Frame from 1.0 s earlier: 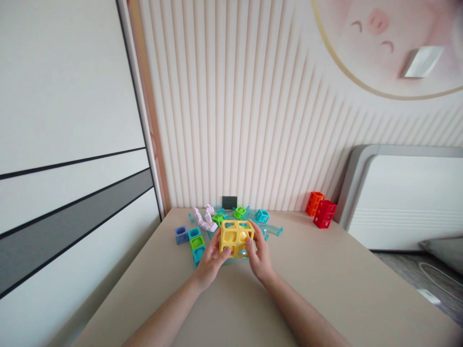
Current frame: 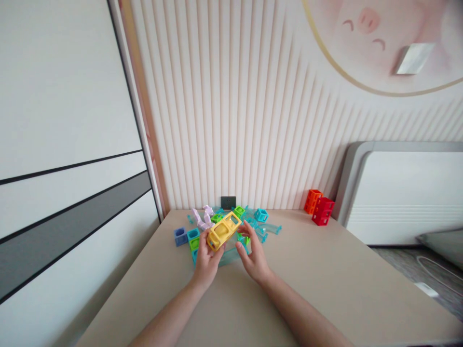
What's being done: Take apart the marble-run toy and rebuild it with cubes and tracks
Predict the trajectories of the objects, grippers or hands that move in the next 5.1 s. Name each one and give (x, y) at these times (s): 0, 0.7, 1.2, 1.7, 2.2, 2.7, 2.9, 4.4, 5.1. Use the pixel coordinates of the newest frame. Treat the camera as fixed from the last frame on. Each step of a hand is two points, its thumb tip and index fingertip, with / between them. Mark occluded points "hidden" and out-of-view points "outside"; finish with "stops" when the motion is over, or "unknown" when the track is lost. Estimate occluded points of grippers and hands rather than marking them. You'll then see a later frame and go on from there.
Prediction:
yellow cube block: (224, 231) (231, 237) (239, 227) (293, 205) stops
left hand: (223, 242)/(213, 229) (226, 247)/(221, 229) (233, 252)/(226, 229) (242, 273)/(248, 276) (245, 277)/(250, 278) (249, 283)/(253, 284) (247, 280)/(250, 283) (225, 264)/(231, 266) (200, 245)/(202, 235)
right hand: (238, 243)/(244, 221) (230, 259)/(246, 223) (234, 240)/(255, 214) (284, 205)/(305, 202) (282, 202)/(303, 200) (270, 210)/(274, 200) (248, 234)/(245, 226) (250, 242)/(244, 240) (187, 270)/(197, 267)

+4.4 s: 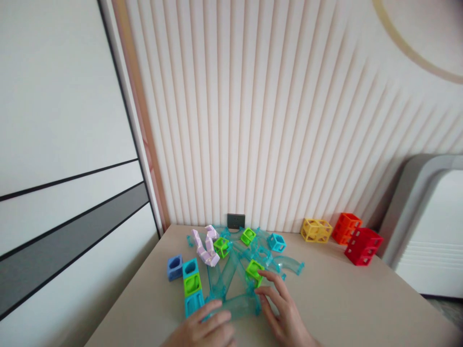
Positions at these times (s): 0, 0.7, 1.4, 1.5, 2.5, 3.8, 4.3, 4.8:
teal cube: (195, 307) (194, 306) (194, 307) (193, 305) (192, 303) (217, 255) (207, 270) hidden
green cube: (192, 284) (192, 284) (192, 284) (192, 284) (192, 283) (188, 283) (183, 294) (179, 308)
left hand: (226, 339)/(235, 341) (196, 286)/(200, 270) (197, 288)/(201, 271) (197, 289)/(201, 271) (194, 288)/(201, 273) (190, 292)/(190, 253) (180, 300)/(187, 262) (174, 313)/(184, 270)
right hand: (262, 295)/(254, 291) (173, 336)/(188, 328) (170, 330)/(186, 328) (173, 324)/(185, 326) (180, 321)/(190, 325) (221, 252)/(212, 250) (185, 259)/(192, 265) unknown

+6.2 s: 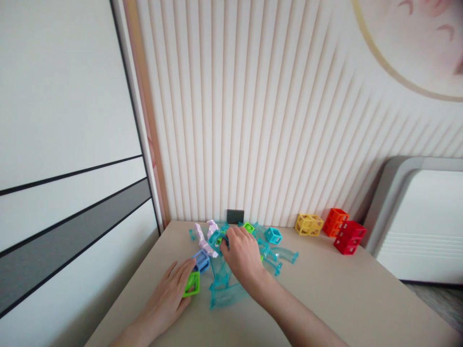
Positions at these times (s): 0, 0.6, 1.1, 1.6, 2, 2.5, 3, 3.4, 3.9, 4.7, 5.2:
teal cube: hidden hidden (258, 223) (273, 223) (267, 220) (258, 217) (260, 221) (258, 222) (260, 221) (271, 211) (268, 212)
teal cube: (227, 241) (256, 222) (243, 220) (246, 243) (253, 241) (245, 237) (247, 241) (252, 239) (255, 238) (245, 223) (250, 234)
green cube: (192, 283) (196, 270) (200, 250) stops
periwinkle blue cube: (202, 260) (203, 241) stops
left hand: (180, 289)/(198, 263) (195, 274)/(202, 246) (252, 227)/(246, 203) (246, 239)/(256, 216) (259, 233)/(259, 213) (249, 228)/(249, 207) (252, 234)/(253, 217) (265, 235)/(267, 221) (268, 254)/(268, 226) (252, 223)/(249, 223) (256, 228)/(256, 233)
right hand: (227, 239)/(226, 242) (262, 221)/(261, 228) (250, 219)/(249, 222) (279, 206)/(272, 209) (267, 215)/(266, 205) (256, 218)/(257, 206) (259, 225)/(262, 209) (254, 226)/(261, 209) (257, 223)/(263, 208) (277, 206)/(269, 211) (274, 210)/(265, 203)

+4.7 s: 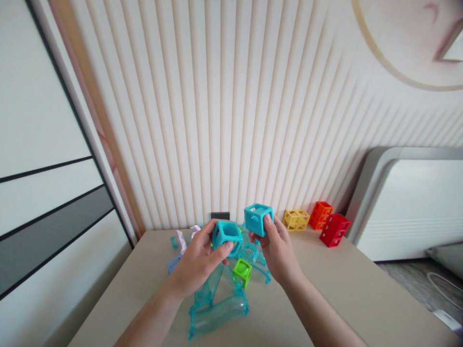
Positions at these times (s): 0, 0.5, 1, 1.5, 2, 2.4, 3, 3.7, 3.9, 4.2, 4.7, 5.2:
teal cube: (258, 220) (255, 221) (255, 228) (247, 244) (228, 228) (232, 231) (233, 233) (233, 234) (233, 234) (234, 233) (247, 249) (238, 278)
teal cube: (227, 239) (233, 253) (237, 255) (233, 251) (217, 237) (221, 241) (222, 243) (222, 243) (222, 243) (223, 244) (238, 263) (236, 308)
teal cube: hidden hidden hidden hidden (261, 236) (265, 231) (264, 228) (261, 231) (261, 233) (265, 229) (265, 215) (254, 242)
left hand: (235, 240)/(232, 237) (239, 247)/(241, 249) (241, 250)/(248, 245) (243, 249)/(240, 237) (228, 231)/(226, 225) (232, 235)/(230, 229) (234, 237)/(233, 229) (233, 237)/(232, 227) (233, 238)/(231, 227) (233, 238)/(232, 228) (249, 251)/(246, 241) (240, 282)/(238, 264)
right hand: (264, 214)/(255, 218) (261, 219)/(251, 209) (262, 235)/(251, 208) (253, 245)/(244, 218) (259, 233)/(263, 222) (266, 228)/(264, 223) (264, 235)/(260, 225) (264, 237)/(257, 228) (264, 239)/(256, 230) (266, 237)/(260, 226) (259, 221)/(260, 204) (259, 253)/(250, 230)

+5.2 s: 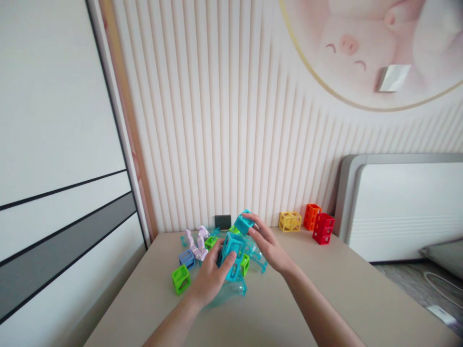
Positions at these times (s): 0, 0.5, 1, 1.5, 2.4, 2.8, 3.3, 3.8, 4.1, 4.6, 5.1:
teal cube: (234, 251) (230, 272) (223, 270) (220, 278) (225, 271) (221, 274) (224, 270) (225, 274) (228, 270) (223, 269) (285, 227)
teal cube: (232, 270) (225, 293) (223, 289) (221, 295) (224, 287) (221, 294) (225, 279) (228, 280) (229, 280) (230, 279) (276, 236)
teal cube: (245, 223) (234, 252) (225, 249) (220, 257) (227, 251) (221, 251) (223, 256) (225, 261) (228, 255) (216, 257) (294, 219)
left hand: (235, 250)/(235, 244) (228, 271)/(231, 263) (222, 266)/(222, 252) (213, 269)/(217, 253) (219, 264)/(220, 259) (214, 260)/(217, 255) (213, 263)/(217, 256) (223, 274)/(221, 255) (223, 273)/(217, 252) (221, 265)/(218, 255) (238, 294)/(246, 283)
right hand: (248, 230)/(242, 217) (240, 257)/(236, 237) (230, 264)/(230, 243) (224, 273)/(223, 256) (232, 265)/(224, 254) (227, 274)/(226, 252) (226, 276)/(233, 250) (230, 274)/(232, 253) (233, 273)/(230, 251) (222, 281)/(226, 252) (285, 231)/(284, 227)

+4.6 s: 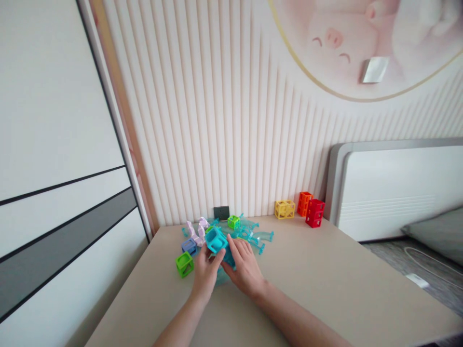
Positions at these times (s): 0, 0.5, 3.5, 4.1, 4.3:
teal cube: (224, 250) (279, 210) (326, 220) stops
teal cube: (230, 258) (271, 219) (322, 227) stops
teal cube: (216, 240) (286, 203) (329, 212) stops
left hand: (222, 247)/(218, 239) (239, 271)/(246, 261) (206, 260)/(215, 252) (193, 255)/(193, 245) (194, 255)/(196, 251)
right hand: (223, 261)/(226, 234) (279, 214)/(278, 211) (316, 252)/(319, 251) (285, 249)/(281, 246) (257, 248)/(251, 242)

